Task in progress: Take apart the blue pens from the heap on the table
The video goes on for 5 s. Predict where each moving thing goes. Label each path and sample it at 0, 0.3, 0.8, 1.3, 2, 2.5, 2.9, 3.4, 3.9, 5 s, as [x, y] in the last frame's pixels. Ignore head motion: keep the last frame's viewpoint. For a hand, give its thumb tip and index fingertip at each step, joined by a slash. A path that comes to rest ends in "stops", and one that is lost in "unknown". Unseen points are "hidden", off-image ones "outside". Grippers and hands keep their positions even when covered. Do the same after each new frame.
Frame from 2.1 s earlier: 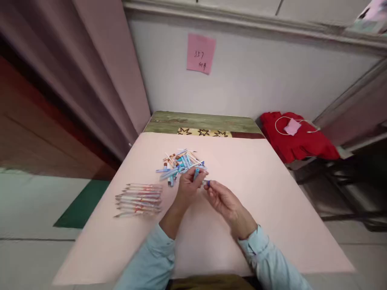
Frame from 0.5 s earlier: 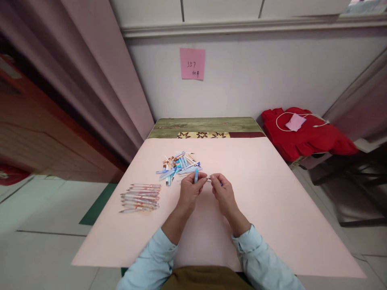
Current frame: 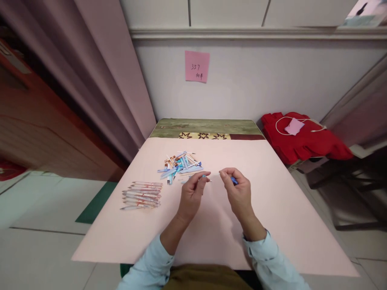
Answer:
light blue pen barrel: [204, 177] [207, 184] [207, 186] [210, 188] [201, 196] [204, 193] [203, 192] [203, 194] stops
dark blue pen cap: [234, 180] [234, 186] [233, 189] [230, 191] [223, 187] [219, 185] [221, 183] [220, 186] [220, 186] [221, 189]
left hand: [205, 178]/[209, 172] [211, 187]/[215, 178] [211, 188]/[215, 180] [212, 192]/[216, 183] [211, 193]/[214, 191] [210, 190]/[213, 187] [209, 189]/[213, 186] [211, 190]/[214, 187] [211, 191]/[214, 188] [211, 193]/[214, 191]
right hand: [222, 174]/[221, 177] [220, 178]/[219, 181] [220, 182]/[220, 185] [215, 186]/[218, 191] [219, 183]/[220, 194] [221, 186]/[217, 178] [225, 182]/[222, 178] [224, 186]/[220, 183] [223, 186]/[219, 183] [220, 191]/[220, 188]

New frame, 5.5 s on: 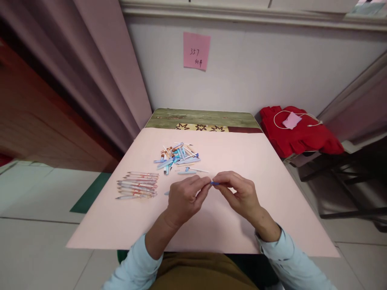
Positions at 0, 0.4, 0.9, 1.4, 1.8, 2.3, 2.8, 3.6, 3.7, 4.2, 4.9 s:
light blue pen barrel: [202, 186] [202, 187] [198, 163] [198, 164] [196, 163] [198, 161] stops
dark blue pen cap: [215, 184] [217, 183] [208, 159] [206, 160] stops
left hand: [208, 186]/[212, 182] [209, 186]/[211, 184] [202, 162]/[204, 160] [201, 162]/[203, 160] [201, 161]/[203, 159] [201, 160]/[204, 158] [202, 161]/[205, 158] [202, 162]/[204, 161] stops
right hand: [218, 186]/[214, 183] [219, 186]/[216, 182] [207, 159]/[207, 156] [205, 160]/[206, 156] [205, 160]/[203, 155] [207, 159]/[204, 154] [208, 158]/[204, 153] [207, 160]/[203, 156] stops

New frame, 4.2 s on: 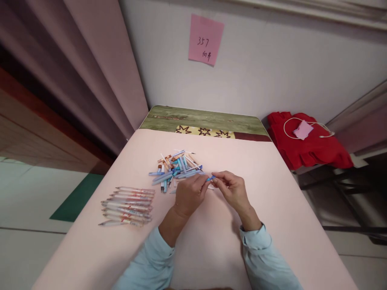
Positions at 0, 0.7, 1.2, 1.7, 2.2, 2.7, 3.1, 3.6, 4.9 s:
light blue pen barrel: [206, 180] [207, 181] [204, 179] [201, 176] [200, 174] [206, 180] [200, 191] [190, 199] [198, 186]
white ink refill: hidden hidden [220, 168] [213, 169] [235, 169] [209, 173] [210, 178] [209, 181] [213, 183]
left hand: [209, 181]/[210, 179] [210, 182]/[212, 179] [209, 178]/[212, 175] [204, 176]/[204, 173] [204, 175]/[204, 172] [207, 180]/[203, 180] [198, 200]/[199, 194] [193, 203]/[196, 200] [201, 190]/[205, 187]
right hand: [214, 180]/[212, 176] [215, 180]/[212, 176] [216, 179]/[214, 175] [211, 182]/[211, 180] [239, 162]/[228, 168] [213, 177]/[206, 180] [210, 192]/[209, 194] [210, 192]/[208, 184] [201, 199]/[200, 207]

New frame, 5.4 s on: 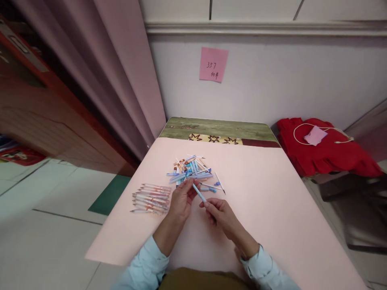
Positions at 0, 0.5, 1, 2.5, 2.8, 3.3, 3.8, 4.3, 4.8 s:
light blue pen barrel: [200, 194] [205, 189] [200, 176] [192, 200] stops
left hand: [192, 179]/[192, 179] [199, 195]/[202, 187] [198, 177]/[196, 166] [198, 190]/[201, 195] [197, 190]/[199, 197] [197, 193]/[201, 195] [198, 191]/[202, 193] [205, 195]/[205, 201] [200, 191]/[203, 195]
right hand: [204, 203]/[201, 208] [212, 199]/[213, 199] [207, 181]/[208, 178] [191, 166]/[189, 166] [191, 169]/[191, 171] [182, 175]/[178, 172] [196, 186]/[193, 186] [191, 166]/[188, 164] [202, 165]/[200, 165]

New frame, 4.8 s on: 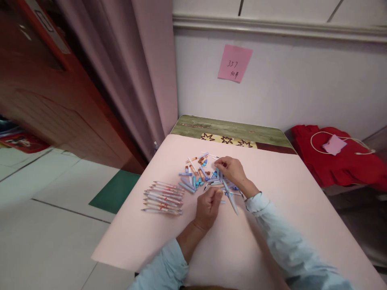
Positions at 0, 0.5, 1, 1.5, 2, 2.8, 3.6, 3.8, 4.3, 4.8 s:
light blue pen barrel: [231, 199] [231, 199] [231, 199] [231, 199] [224, 201] [198, 191] stops
left hand: [219, 192]/[222, 196] [222, 196]/[222, 196] [229, 210]/[230, 210] [211, 189]/[213, 189] [198, 184]/[198, 183] [201, 183]/[199, 183] [223, 199]/[227, 198] [223, 200]/[227, 199] [214, 194]/[217, 192] [212, 185]/[211, 187]
right hand: [217, 165]/[215, 164] [225, 174]/[222, 174] [215, 177]/[213, 175] [237, 189]/[238, 192] [219, 203]/[219, 204] [237, 188]/[235, 185] [217, 175]/[215, 175] [209, 169]/[208, 171] [206, 169]/[205, 169] [225, 184]/[226, 184]

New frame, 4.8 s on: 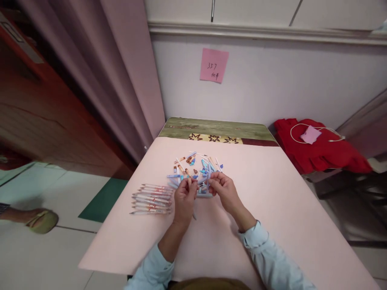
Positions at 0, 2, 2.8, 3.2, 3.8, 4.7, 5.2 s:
pale blue pen piece: [195, 181] [184, 175] [192, 180] [195, 180] [198, 182] [207, 183] [211, 183]
left hand: [197, 182]/[196, 184] [186, 182]/[187, 181] [192, 186]/[193, 181] [196, 187]/[197, 182] [197, 187]/[198, 181] [202, 188]/[200, 183] [204, 190]/[203, 184]
right hand: [208, 179]/[210, 180] [189, 168]/[189, 169] [206, 172]/[206, 172] [216, 182]/[217, 180] [216, 190]/[212, 188] [224, 181]/[221, 185] [223, 180]/[221, 180]

